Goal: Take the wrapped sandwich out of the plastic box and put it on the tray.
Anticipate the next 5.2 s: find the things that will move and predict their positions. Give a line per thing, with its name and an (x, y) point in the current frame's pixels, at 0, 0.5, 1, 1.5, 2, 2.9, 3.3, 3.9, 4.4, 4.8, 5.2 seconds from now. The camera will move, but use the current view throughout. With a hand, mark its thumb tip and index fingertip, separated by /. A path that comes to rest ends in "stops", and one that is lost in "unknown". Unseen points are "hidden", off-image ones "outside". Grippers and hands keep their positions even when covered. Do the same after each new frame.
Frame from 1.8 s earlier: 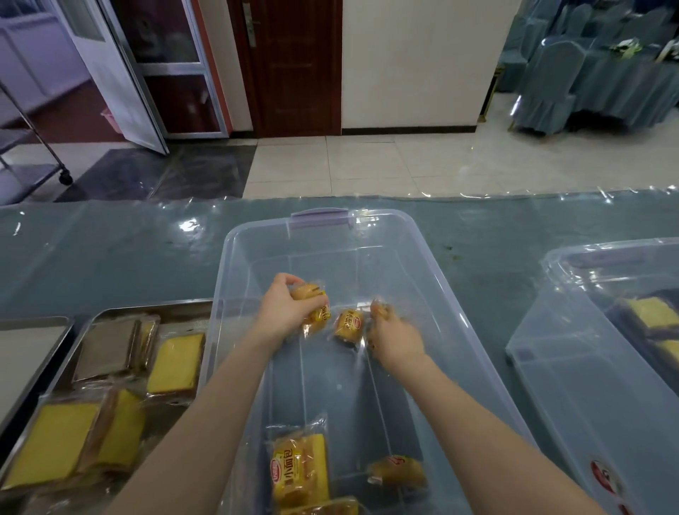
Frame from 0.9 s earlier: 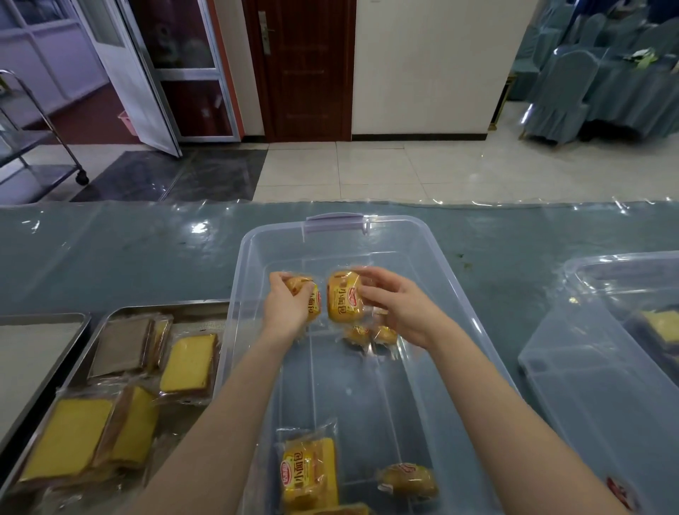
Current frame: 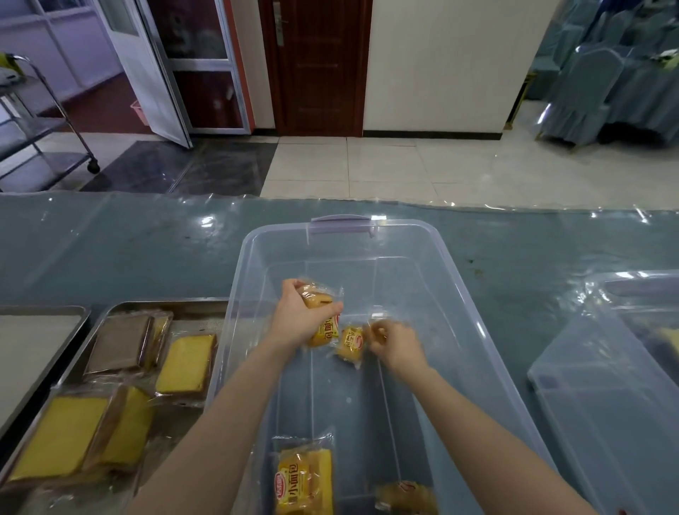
bunch of small wrapped buns: (321, 317) (329, 310) (318, 304) (320, 309) (236, 388) outside outside outside outside hidden hidden
left hand: (340, 303)/(304, 282) (322, 264)/(298, 276) (338, 308)/(293, 270) (329, 318)/(292, 270) (265, 371)/(261, 283) outside outside outside outside outside outside
right hand: (367, 335)/(371, 329) (333, 328)/(343, 289) (360, 321)/(353, 293) (336, 325)/(360, 296) (256, 371)/(306, 287) outside outside outside outside outside outside

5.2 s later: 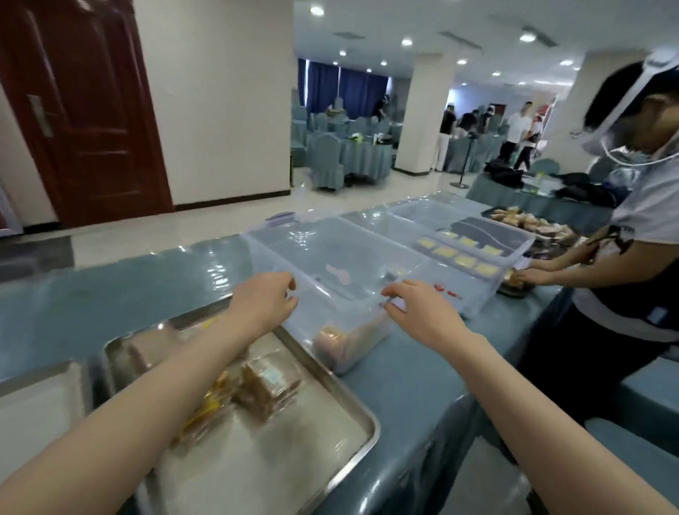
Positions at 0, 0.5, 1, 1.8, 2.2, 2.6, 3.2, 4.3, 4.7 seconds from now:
small bun in yellow wrapper: (332, 326) (332, 326) (332, 326) (332, 326) (332, 326) (330, 298) stops
wrapped yellow sandwich: (341, 333) (341, 333) (341, 333) (341, 333) (341, 333) (341, 333) (341, 335) (276, 280) (246, 439)
wrapped yellow sandwich with label: hidden hidden (368, 319) (326, 278) (302, 280) (300, 277) (304, 269) (250, 325) hidden
left hand: (296, 290)/(293, 283) (337, 276)/(335, 272) (332, 280)/(328, 277) (322, 270)/(312, 271) (297, 268)/(289, 261) (291, 266)/(290, 259) (294, 257)/(290, 252) (241, 290)/(222, 287) (220, 442)/(181, 458)
right hand: (387, 301)/(383, 291) (374, 275)/(368, 270) (362, 317)/(354, 322) (335, 272)/(331, 275) (327, 305)/(322, 303) (331, 301)/(313, 293) (337, 332)/(327, 327) (262, 280)/(254, 265) (248, 431)/(231, 412)

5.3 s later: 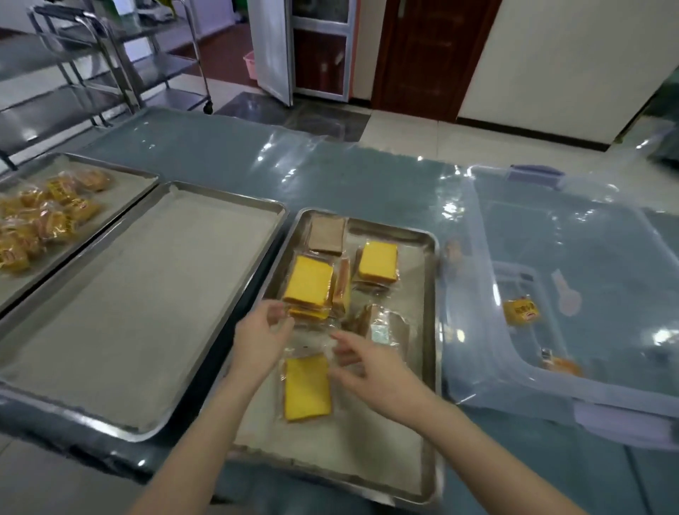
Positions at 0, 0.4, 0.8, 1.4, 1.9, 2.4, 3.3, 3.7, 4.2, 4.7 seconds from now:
small bun in yellow wrapper: (521, 310) (521, 310) (521, 310) (521, 310) (521, 310) (560, 233) (505, 203) (523, 204) (473, 178) (84, 274)
orange bun in clear wrapper: (562, 365) (562, 365) (562, 365) (554, 271) (521, 258) (523, 231) (509, 185) (525, 182) (476, 159) (52, 286)
small bun in yellow wrapper: (461, 253) (461, 253) (461, 253) (461, 253) hidden hidden (460, 252) (535, 248) (534, 182) (131, 283)
left hand: (293, 319)/(286, 303) (514, 233)/(521, 226) (543, 280)/(546, 275) (546, 251)/(523, 243) (524, 245)/(503, 228) (521, 212)/(500, 213) (507, 215)/(504, 183) (527, 212)/(521, 178) (480, 154)/(440, 156) (93, 273)/(76, 250)
right hand: (327, 370)/(325, 329) (566, 269)/(558, 252) (557, 354)/(540, 326) (553, 271)/(561, 259) (527, 308)/(508, 293) (544, 236)/(559, 221) (452, 264)/(451, 244) (519, 260)/(530, 235) (492, 203)/(512, 166) (86, 310)/(136, 244)

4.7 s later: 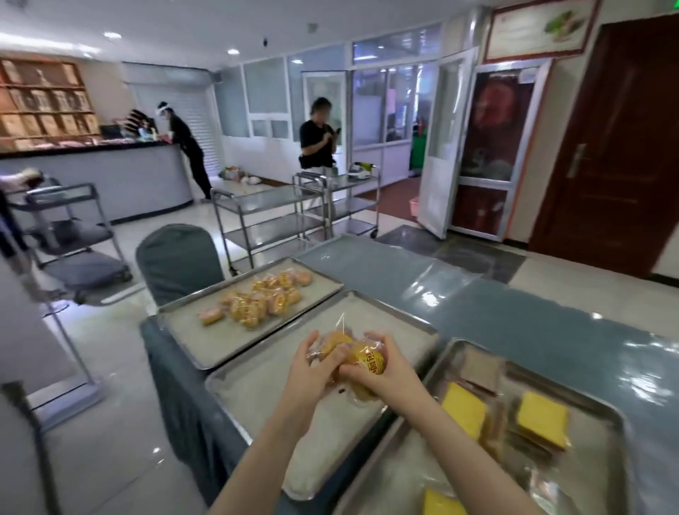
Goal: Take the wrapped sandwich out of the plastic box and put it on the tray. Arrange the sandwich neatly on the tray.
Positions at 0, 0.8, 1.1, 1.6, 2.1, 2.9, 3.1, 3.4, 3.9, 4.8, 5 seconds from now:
orange bun in clear wrapper: (321, 350) (207, 314) (209, 312) hidden hidden hidden hidden hidden hidden hidden hidden
small bun in yellow wrapper: (366, 363) (229, 316) (221, 316) (203, 321) hidden hidden hidden hidden hidden hidden hidden
wrapped yellow sandwich: (463, 410) (463, 410) (463, 410) (463, 410) (463, 410) (449, 396) (430, 365) (389, 327) (358, 311) stops
left hand: (349, 350)/(325, 331) (220, 303)/(219, 315) (217, 304)/(212, 315) (220, 295)/(219, 291) (341, 316)/(344, 314) (441, 398)/(439, 367) (421, 369)/(410, 332) (383, 331)/(372, 311) (340, 310)/(342, 305) (381, 335)/(386, 333) (426, 375)/(433, 369)
right hand: (340, 372)/(363, 337) (221, 320)/(231, 307) (214, 316)/(228, 308) (230, 310)/(251, 309) (368, 338)/(375, 335) (449, 402)/(467, 399) (423, 374)/(446, 369) (388, 333)/(408, 331) (364, 316)/(380, 313) (408, 349)/(414, 342) (436, 406)/(464, 410)

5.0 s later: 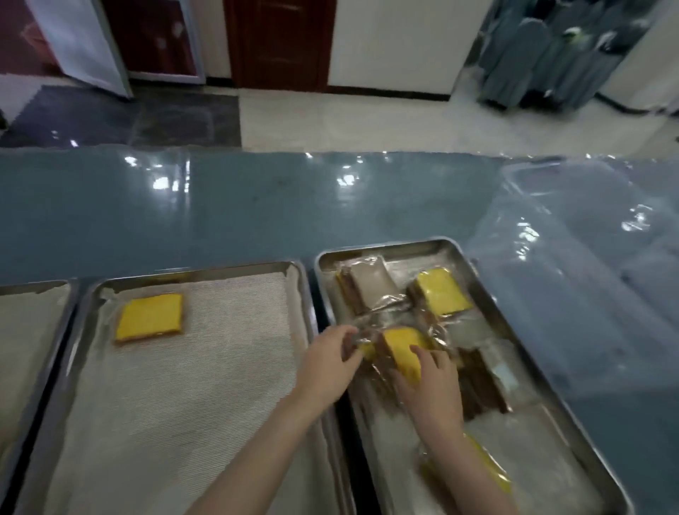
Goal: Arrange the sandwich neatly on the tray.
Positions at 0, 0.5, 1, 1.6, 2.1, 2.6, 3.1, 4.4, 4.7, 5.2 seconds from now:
wrapped yellow sandwich: (404, 350) (397, 361) (261, 319) (238, 304) stops
wrapped yellow sandwich: (437, 333) (437, 333) (437, 333) (437, 333) (424, 340) (410, 348) (251, 367) (147, 370) stops
wrapped yellow sandwich: hidden hidden (406, 365) (406, 365) (406, 365) (406, 365) (406, 365) (406, 365) (405, 363) (388, 354)
left hand: (361, 348)/(359, 331) (394, 365)/(383, 335) (234, 343)/(228, 324) (214, 330)/(208, 304) (349, 337)/(354, 321) (384, 326)/(372, 316) (214, 375)/(199, 356) (252, 384)/(258, 375) (379, 374)/(378, 355) (376, 368)/(373, 339)
right hand: (393, 372)/(413, 349) (412, 390)/(426, 367) (273, 340)/(279, 311) (251, 319)/(251, 297) (411, 331)/(425, 305) (431, 370)/(429, 347) (282, 381)/(291, 351) (324, 364)/(322, 350) (401, 385)/(427, 352) (400, 391)/(403, 337)

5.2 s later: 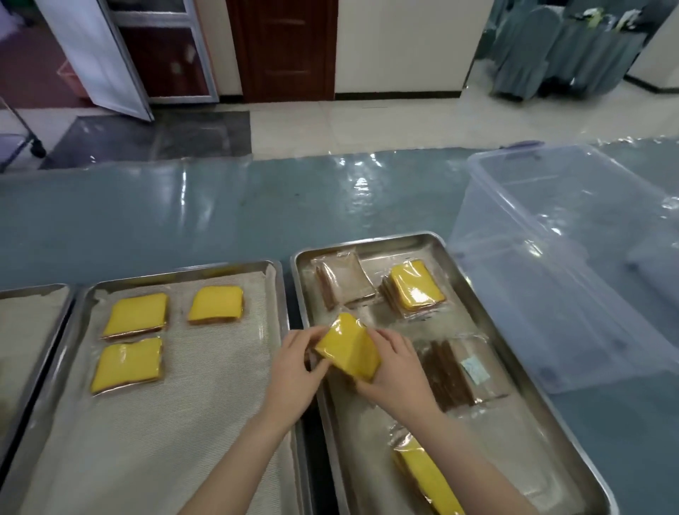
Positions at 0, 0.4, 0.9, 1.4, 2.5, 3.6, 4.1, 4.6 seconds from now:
wrapped yellow sandwich: (429, 476) (429, 476) (429, 476) (429, 476) (429, 476) (429, 476) (437, 465) (324, 413)
wrapped yellow sandwich: (348, 345) (222, 351) (214, 349) stops
wrapped yellow sandwich: (416, 285) (416, 285) (416, 285) (416, 281) (222, 382) (112, 429) stops
left hand: (333, 359)/(330, 330) (209, 377)/(197, 344) (200, 376)/(191, 352) (311, 321)/(311, 307) (201, 426)/(194, 380) (203, 439)/(210, 408) (416, 474)/(425, 424) (311, 438)/(304, 393)
right hand: (357, 381)/(364, 329) (233, 375)/(231, 335) (227, 364)/(218, 335) (377, 309)/(390, 287) (232, 411)/(228, 360) (250, 422)/(248, 389) (423, 495)/(448, 435) (328, 448)/(331, 385)

